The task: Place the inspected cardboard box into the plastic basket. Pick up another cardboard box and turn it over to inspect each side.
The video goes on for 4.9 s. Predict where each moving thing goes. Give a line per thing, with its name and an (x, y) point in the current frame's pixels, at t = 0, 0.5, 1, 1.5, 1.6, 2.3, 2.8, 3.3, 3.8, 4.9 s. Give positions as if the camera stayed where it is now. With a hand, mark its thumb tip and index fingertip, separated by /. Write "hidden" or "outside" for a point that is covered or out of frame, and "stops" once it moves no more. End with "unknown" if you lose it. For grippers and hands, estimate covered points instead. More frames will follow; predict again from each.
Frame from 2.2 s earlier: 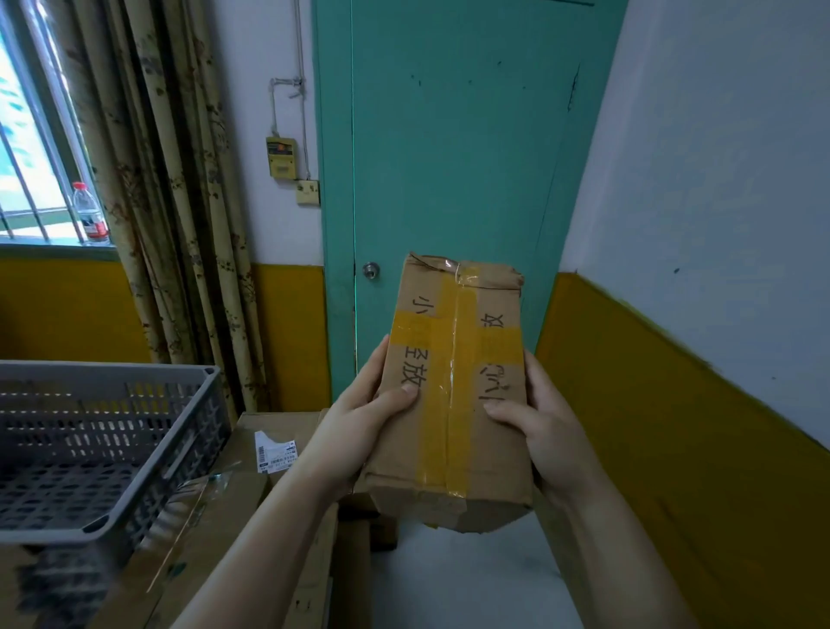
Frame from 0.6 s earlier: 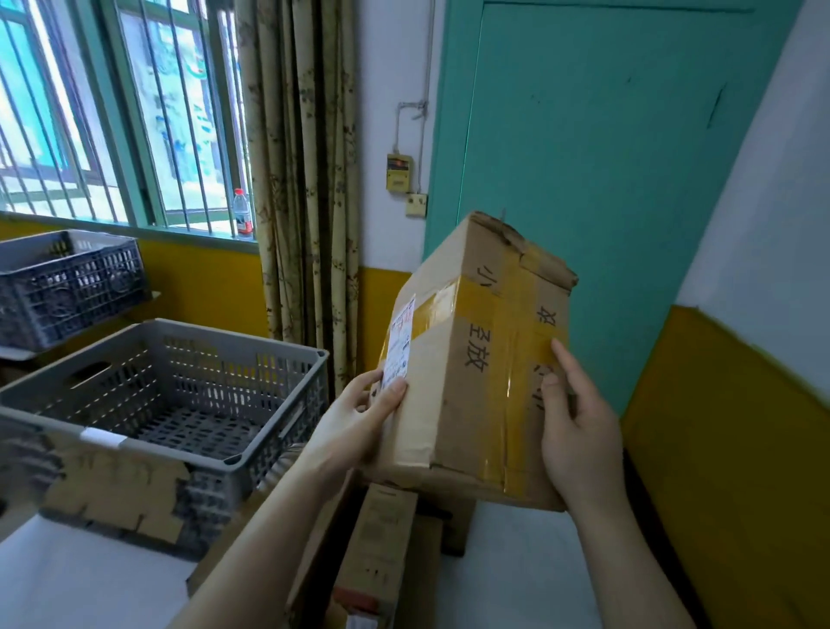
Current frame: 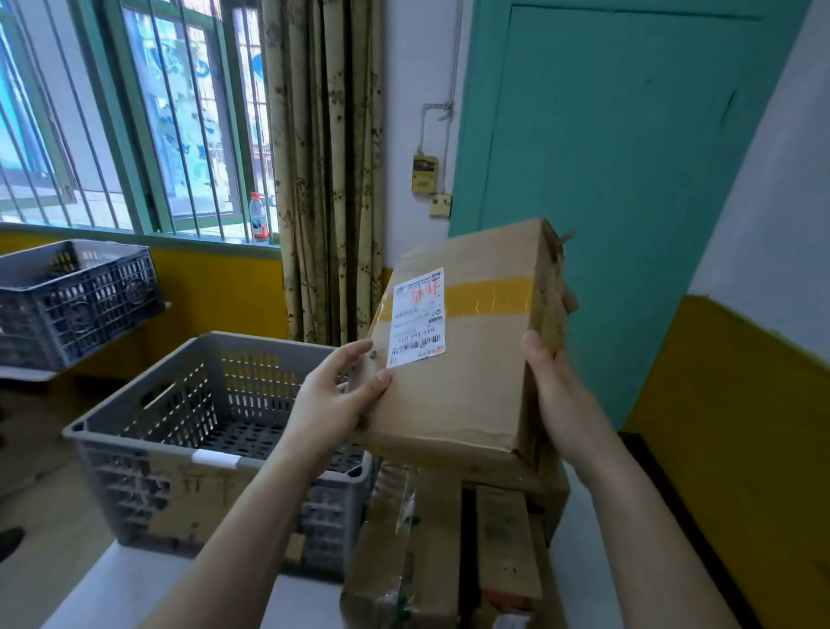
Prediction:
large cardboard box with yellow tape: (464, 348) (357, 323) (258, 342) (218, 374) (213, 381) (219, 419) (223, 431) (224, 433) (232, 421) (232, 421)
left hand: (388, 369)/(376, 338) (295, 323)/(262, 295) (206, 335)/(192, 324) (182, 366)/(175, 359) (180, 375)/(167, 372) (183, 416)/(180, 414) (186, 430)/(191, 424) (184, 435)/(184, 429) (212, 377)/(211, 381) (432, 420)/(433, 425)
right hand: (530, 329)/(539, 334) (421, 310)/(403, 334) (326, 329)/(325, 351) (274, 367)/(271, 369) (269, 377)/(256, 382) (268, 425)/(262, 424) (264, 438)/(262, 439) (258, 430)/(265, 436) (263, 384)/(268, 396) (500, 432)/(487, 440)

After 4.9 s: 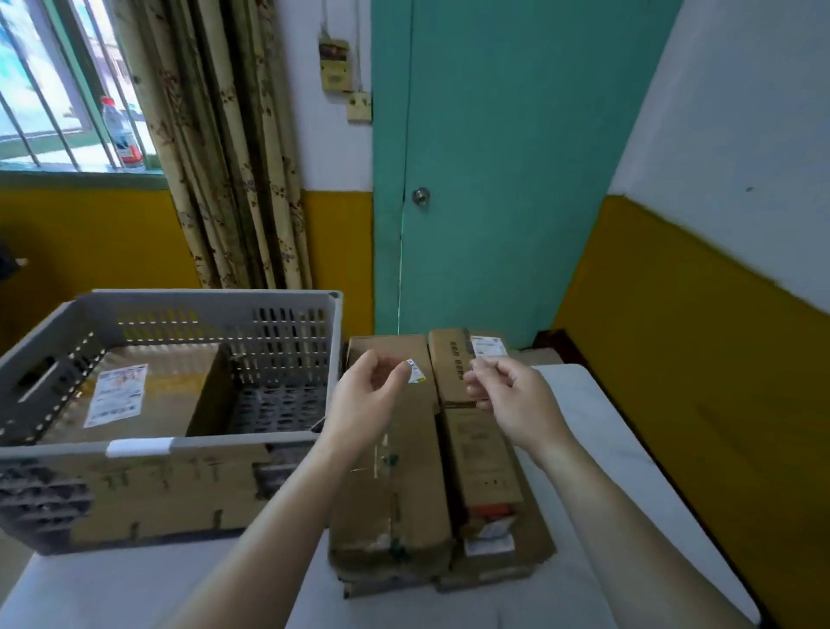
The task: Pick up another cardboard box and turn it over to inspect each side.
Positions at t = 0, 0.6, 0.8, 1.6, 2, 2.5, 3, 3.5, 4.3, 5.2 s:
small narrow cardboard box with orange stripe: (481, 467) (485, 464) (484, 460) (524, 412) (526, 408) (534, 415) (541, 409) (536, 421) (544, 451) (526, 434)
left hand: (404, 360)/(404, 365) (484, 437)/(469, 417) (484, 452)/(458, 428) (517, 418)/(512, 401) (530, 409)/(493, 392) (551, 426)/(500, 389) (569, 436)/(503, 371) (543, 402)/(512, 388) (546, 386)/(507, 372) (541, 388)/(520, 381)
right hand: (478, 360)/(466, 371) (505, 443)/(518, 433) (497, 453)/(495, 451) (570, 424)/(561, 406) (581, 416)/(572, 398) (583, 418)/(580, 404) (592, 406)/(574, 392) (588, 389)/(569, 393) (589, 387)/(563, 376) (574, 380)/(558, 359)

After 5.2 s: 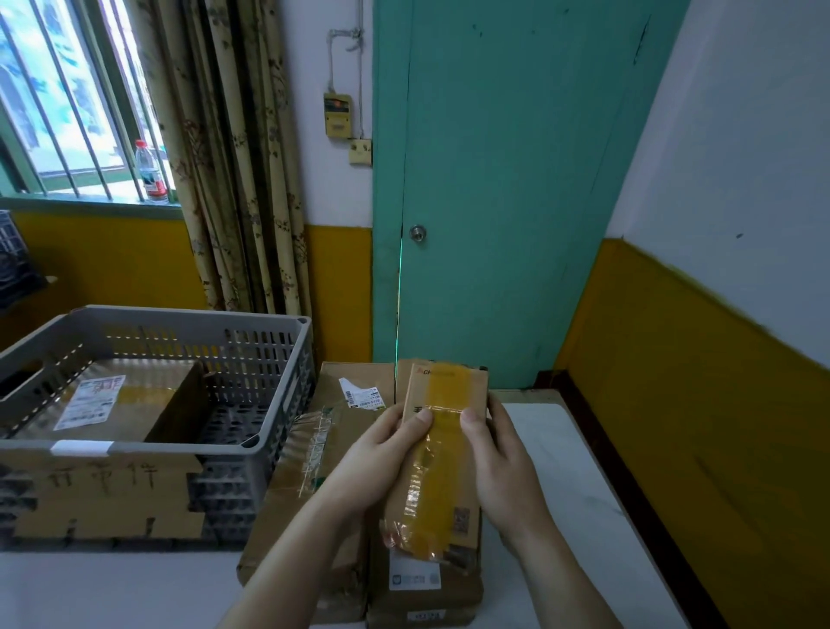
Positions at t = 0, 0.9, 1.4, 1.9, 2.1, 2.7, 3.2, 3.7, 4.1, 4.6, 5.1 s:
small narrow cardboard box with orange stripe: (438, 460) (452, 409) (436, 411) (448, 421) (443, 430) (447, 457) (434, 457) (434, 456) (435, 453) (445, 447) (450, 452)
left hand: (433, 412)/(429, 406) (420, 386)/(419, 378) (411, 399)/(415, 395) (436, 412)/(426, 386) (425, 389)/(419, 376) (427, 386)/(421, 375) (435, 388)/(407, 368) (420, 395)/(413, 378) (434, 413)/(425, 387) (439, 419)/(418, 381) (441, 416)/(421, 389)
right hand: (466, 406)/(462, 387) (461, 408)/(464, 384) (448, 416)/(453, 381) (466, 395)/(460, 386) (465, 404)/(456, 395) (481, 393)/(467, 406) (452, 408)/(475, 392) (449, 404)/(457, 386) (454, 393)/(446, 396) (457, 394)/(445, 395) (461, 402)/(443, 411)

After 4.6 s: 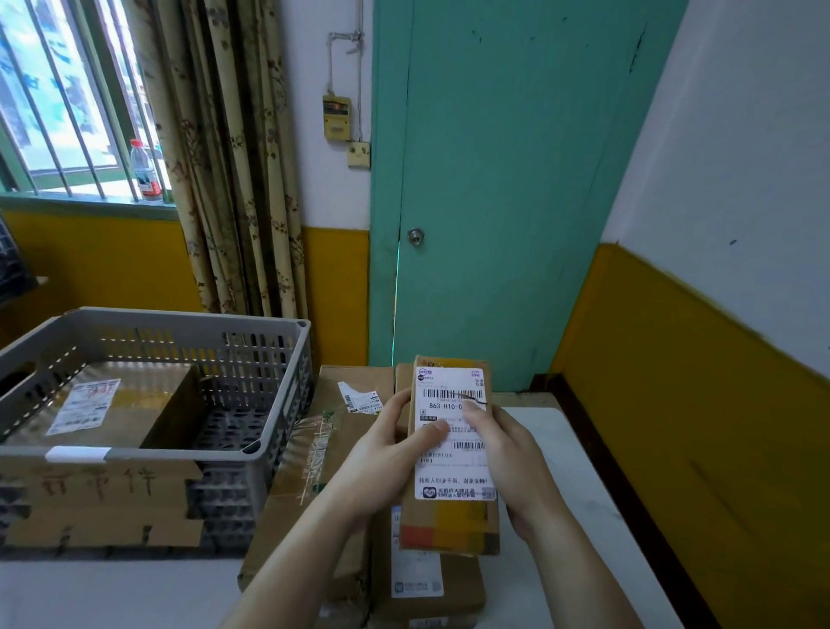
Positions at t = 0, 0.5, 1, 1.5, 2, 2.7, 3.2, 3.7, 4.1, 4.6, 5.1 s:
small narrow cardboard box with orange stripe: (451, 454) (456, 459) (450, 454) (450, 445) (455, 456) (454, 431) (443, 405) (446, 406) (436, 391) (445, 405) (440, 415)
left hand: (447, 426)/(423, 387) (447, 423)/(426, 395) (440, 415)/(422, 398) (443, 421)/(430, 404) (445, 431)/(431, 410) (452, 406)/(433, 387) (435, 395)/(434, 376) (437, 403)/(437, 383) (425, 379)/(414, 371) (434, 414)/(417, 380) (420, 390)/(404, 379)
right hand: (463, 400)/(450, 401) (467, 408)/(449, 417) (460, 413)/(444, 416) (466, 409)/(442, 428) (470, 410)/(452, 423) (474, 405)/(455, 407) (468, 411)/(468, 366) (471, 405)/(462, 377) (458, 414)/(456, 372) (477, 402)/(486, 433) (450, 424)/(469, 370)

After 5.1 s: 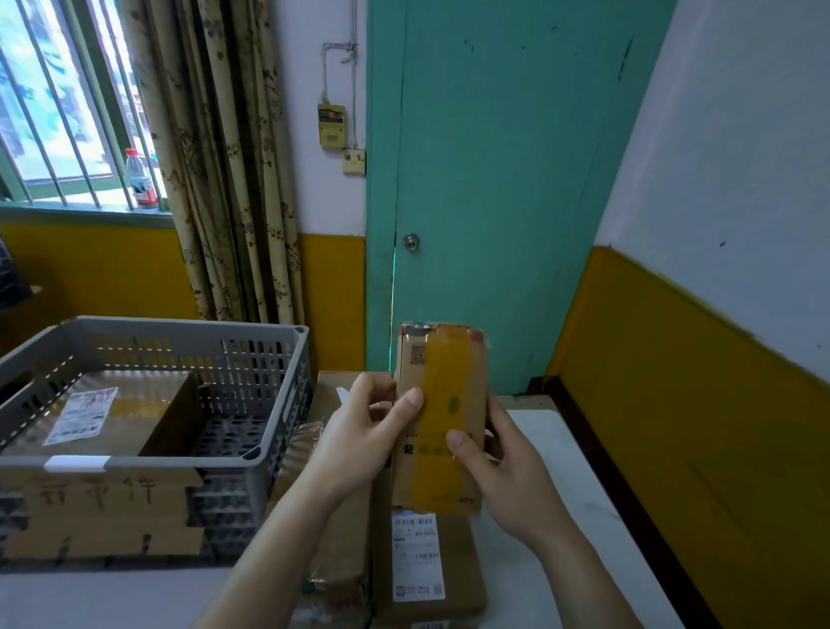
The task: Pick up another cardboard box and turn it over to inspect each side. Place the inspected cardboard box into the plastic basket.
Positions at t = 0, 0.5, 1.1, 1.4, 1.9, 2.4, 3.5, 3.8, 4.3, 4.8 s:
small narrow cardboard box with orange stripe: (440, 418) (428, 397) (442, 416) (442, 415) (447, 397) (438, 429) (319, 396) (285, 361) (224, 356) (205, 371)
left hand: (419, 393)/(404, 383) (409, 391)/(396, 381) (428, 415)/(415, 391) (430, 418)/(420, 397) (435, 421)/(416, 380) (423, 417)/(417, 381) (271, 368)/(273, 388) (230, 340)/(251, 349) (174, 332)/(184, 338) (153, 349)/(165, 353)
right hand: (450, 426)/(467, 372) (441, 441)/(453, 386) (464, 427)/(458, 411) (467, 423)/(458, 410) (455, 433)/(459, 413) (475, 411)/(467, 425) (317, 381)/(311, 366) (285, 346)/(283, 348) (218, 337)/(222, 336) (189, 353)/(194, 356)

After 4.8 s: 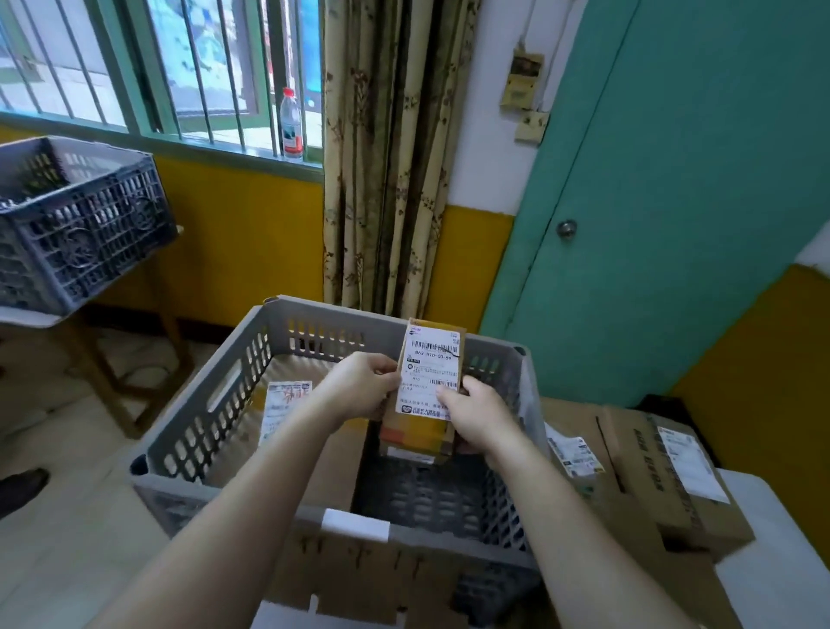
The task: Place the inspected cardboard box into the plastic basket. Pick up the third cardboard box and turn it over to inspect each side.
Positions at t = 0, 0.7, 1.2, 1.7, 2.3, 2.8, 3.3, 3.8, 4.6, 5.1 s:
small narrow cardboard box with orange stripe: (424, 390) (298, 375) (285, 373) (279, 371) (267, 368) stops
flat cardboard box with white label: (700, 590) (700, 590) (700, 590) (700, 590) (700, 590) (700, 590) (700, 590) (700, 590) outside outside
left hand: (399, 371)/(406, 374) (264, 354)/(272, 346) (260, 349)/(262, 360) (261, 349)/(261, 344) (375, 323)/(379, 324) (599, 422)/(604, 428) (754, 567)/(739, 554) (746, 613)/(712, 583) outside outside
right hand: (439, 382)/(433, 381) (306, 373)/(313, 382) (295, 365)/(303, 369) (293, 360)/(294, 359) (434, 329)/(429, 328) (700, 436)/(676, 432) (826, 557)/(797, 544) outside/(773, 619) outside outside

